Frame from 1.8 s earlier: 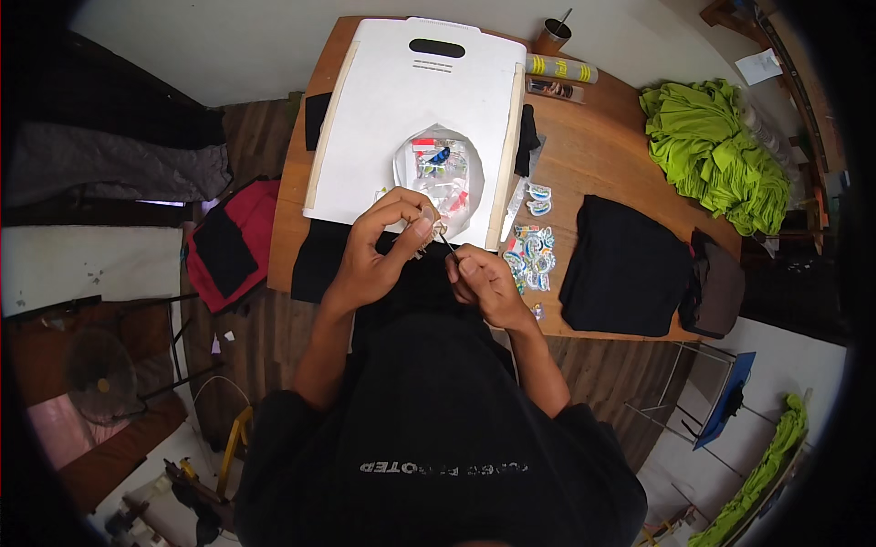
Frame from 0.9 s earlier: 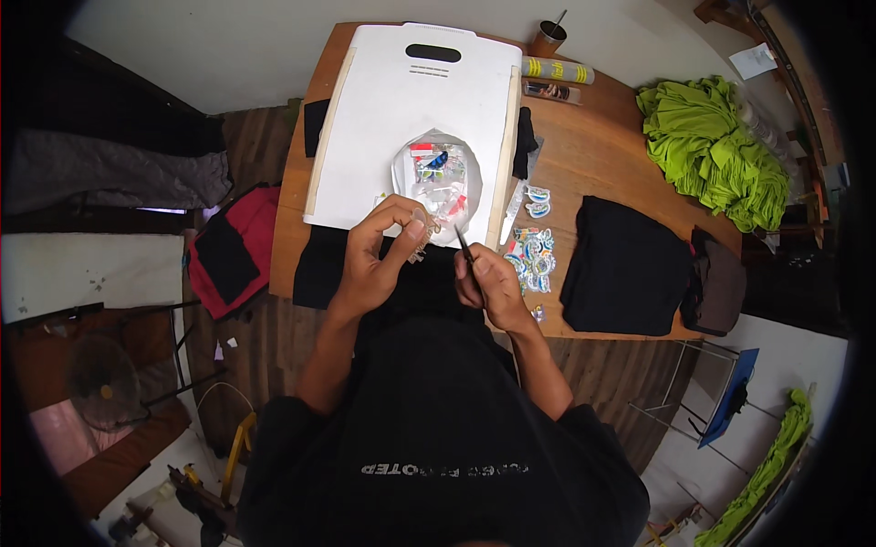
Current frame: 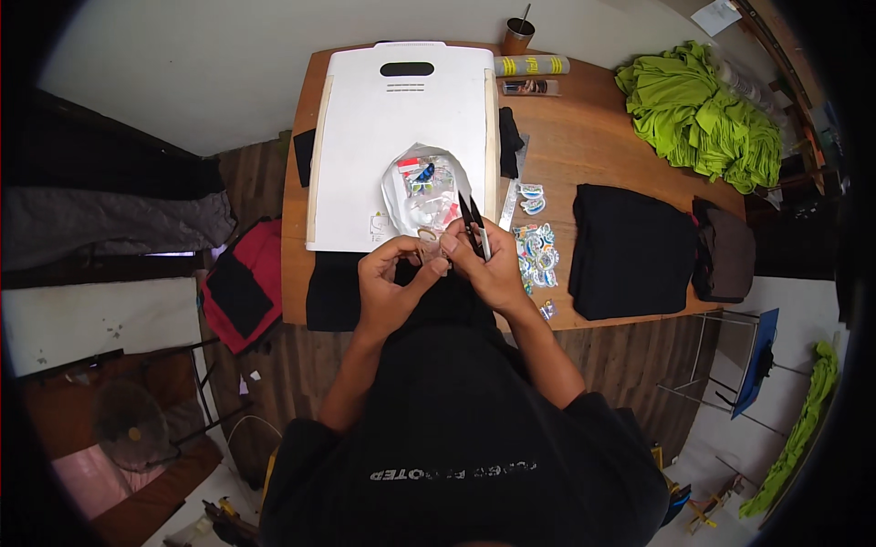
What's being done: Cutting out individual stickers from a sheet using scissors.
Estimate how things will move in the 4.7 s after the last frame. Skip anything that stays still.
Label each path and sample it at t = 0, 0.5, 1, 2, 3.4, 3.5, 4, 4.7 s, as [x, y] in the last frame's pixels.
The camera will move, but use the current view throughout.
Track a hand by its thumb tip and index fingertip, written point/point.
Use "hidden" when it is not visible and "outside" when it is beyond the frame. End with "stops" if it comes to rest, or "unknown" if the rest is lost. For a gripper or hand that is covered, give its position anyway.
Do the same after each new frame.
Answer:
clear sticker with gold lettering: [428, 245] [434, 254] [437, 265] stops
black thread snips: [475, 227] [474, 238] [452, 247] [447, 260] [452, 266] stops
left hand: [432, 254]/[425, 247] [423, 243]/[419, 229] [415, 239]/[419, 239] [421, 239]/[425, 241] stops
right hand: [441, 233]/[440, 234] [436, 251]/[443, 250] [465, 247]/[437, 252] [454, 267]/[425, 265] [456, 270]/[427, 269] unknown

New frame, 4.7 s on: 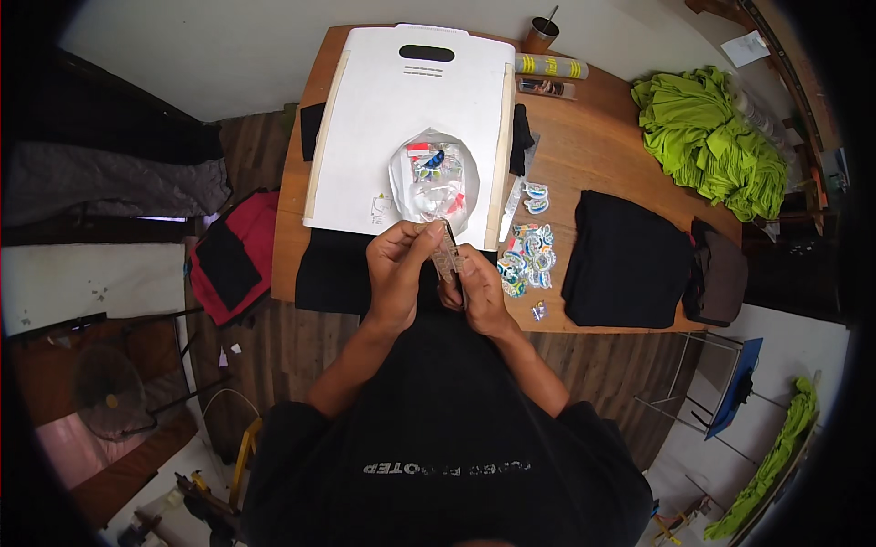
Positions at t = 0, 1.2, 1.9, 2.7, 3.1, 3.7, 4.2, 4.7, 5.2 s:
clear sticker with gold lettering: [446, 256] [443, 257] [436, 261] [432, 262] [432, 262] [427, 262] stops

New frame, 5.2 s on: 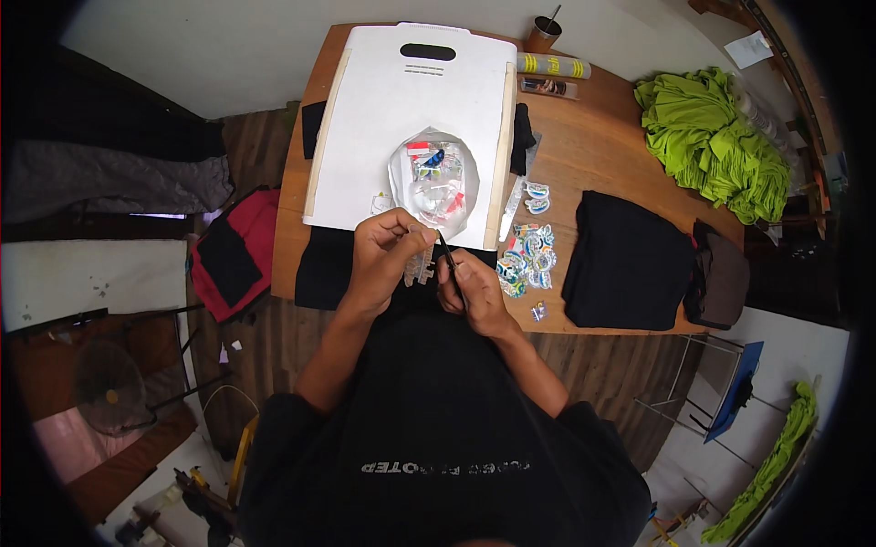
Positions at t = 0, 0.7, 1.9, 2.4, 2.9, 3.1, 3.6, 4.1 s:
clear sticker with gold lettering: [418, 263] [413, 260] [423, 296] [405, 248] [399, 222] [395, 215] [394, 197] hidden
black thread snips: [449, 258] [450, 257] [481, 270] [467, 274] [450, 267] [411, 278] [412, 268] [411, 257]
left hand: [424, 228]/[423, 234] [421, 228]/[420, 232] [427, 287]/[429, 257] [387, 276]/[372, 208] [384, 248]/[390, 216] [377, 240]/[382, 212] [384, 224]/[381, 187] unknown
right hand: [456, 261]/[436, 276] [455, 260]/[435, 272] [442, 271]/[440, 276] [432, 266]/[431, 265] [407, 261]/[405, 254] [427, 281]/[393, 264] [419, 275]/[393, 277] [413, 265]/[391, 273]

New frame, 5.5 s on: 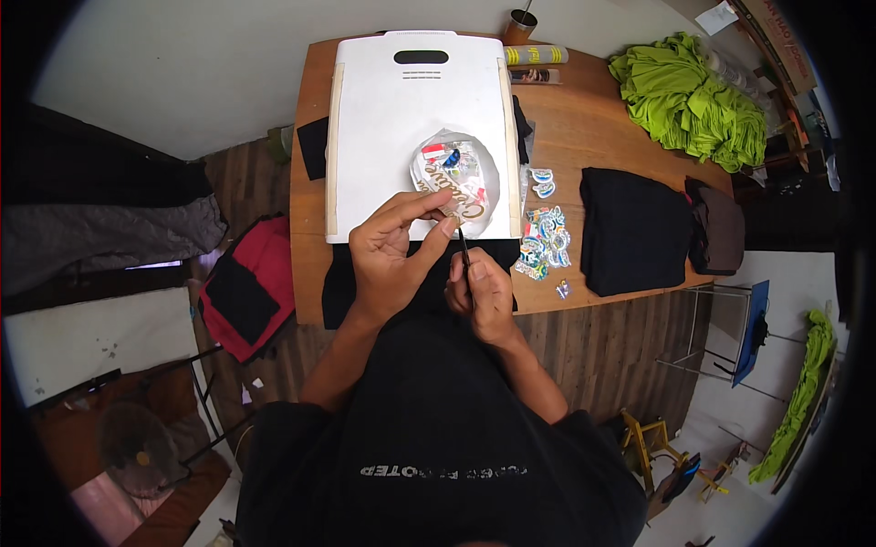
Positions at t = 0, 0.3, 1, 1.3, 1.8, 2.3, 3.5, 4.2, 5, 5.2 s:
clear sticker with gold lettering: hidden hidden hidden [456, 194] [460, 200] [465, 210] [467, 220] [468, 223] [468, 232] [465, 224]
black thread snips: [465, 253] [465, 254] [464, 255] [462, 255] [467, 268] [470, 270] stops
right hand: [471, 260]/[447, 272] [472, 259]/[448, 273] [468, 261]/[447, 274] [469, 263]/[446, 275] [473, 267]/[449, 280] [481, 270]/[460, 287] [479, 271]/[462, 287] [481, 272]/[469, 288] stops

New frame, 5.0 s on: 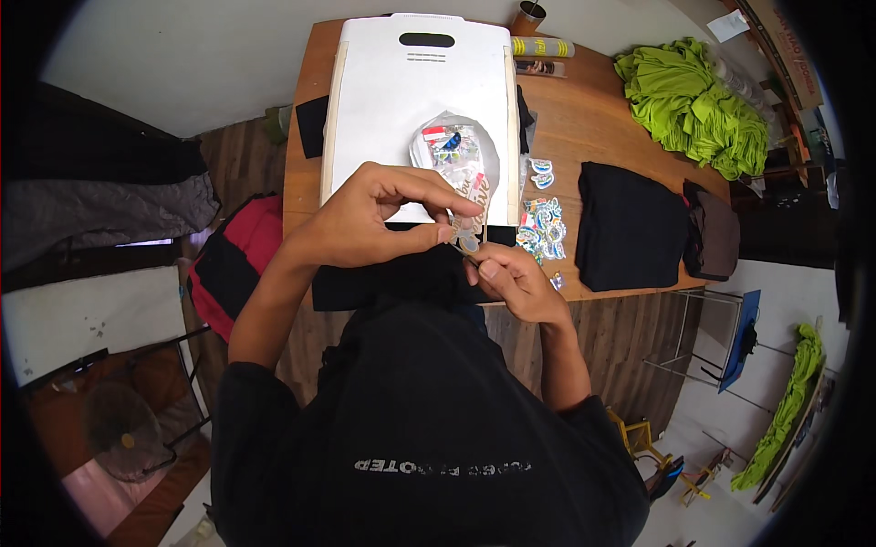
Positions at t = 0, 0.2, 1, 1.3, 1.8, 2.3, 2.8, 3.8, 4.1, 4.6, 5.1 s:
clear sticker with gold lettering: [469, 211] [467, 203] [458, 173] [453, 172] [450, 173] [450, 174] [452, 175] [460, 185] [460, 189] stops
black thread snips: [469, 257] [469, 257] [465, 237] [461, 236] [456, 237] [458, 238] [459, 239] [467, 246] [464, 248] stops
right hand: [477, 257]/[468, 277] [476, 257]/[468, 278] [472, 245]/[444, 254] [470, 242]/[441, 251] [463, 241]/[438, 252] unknown

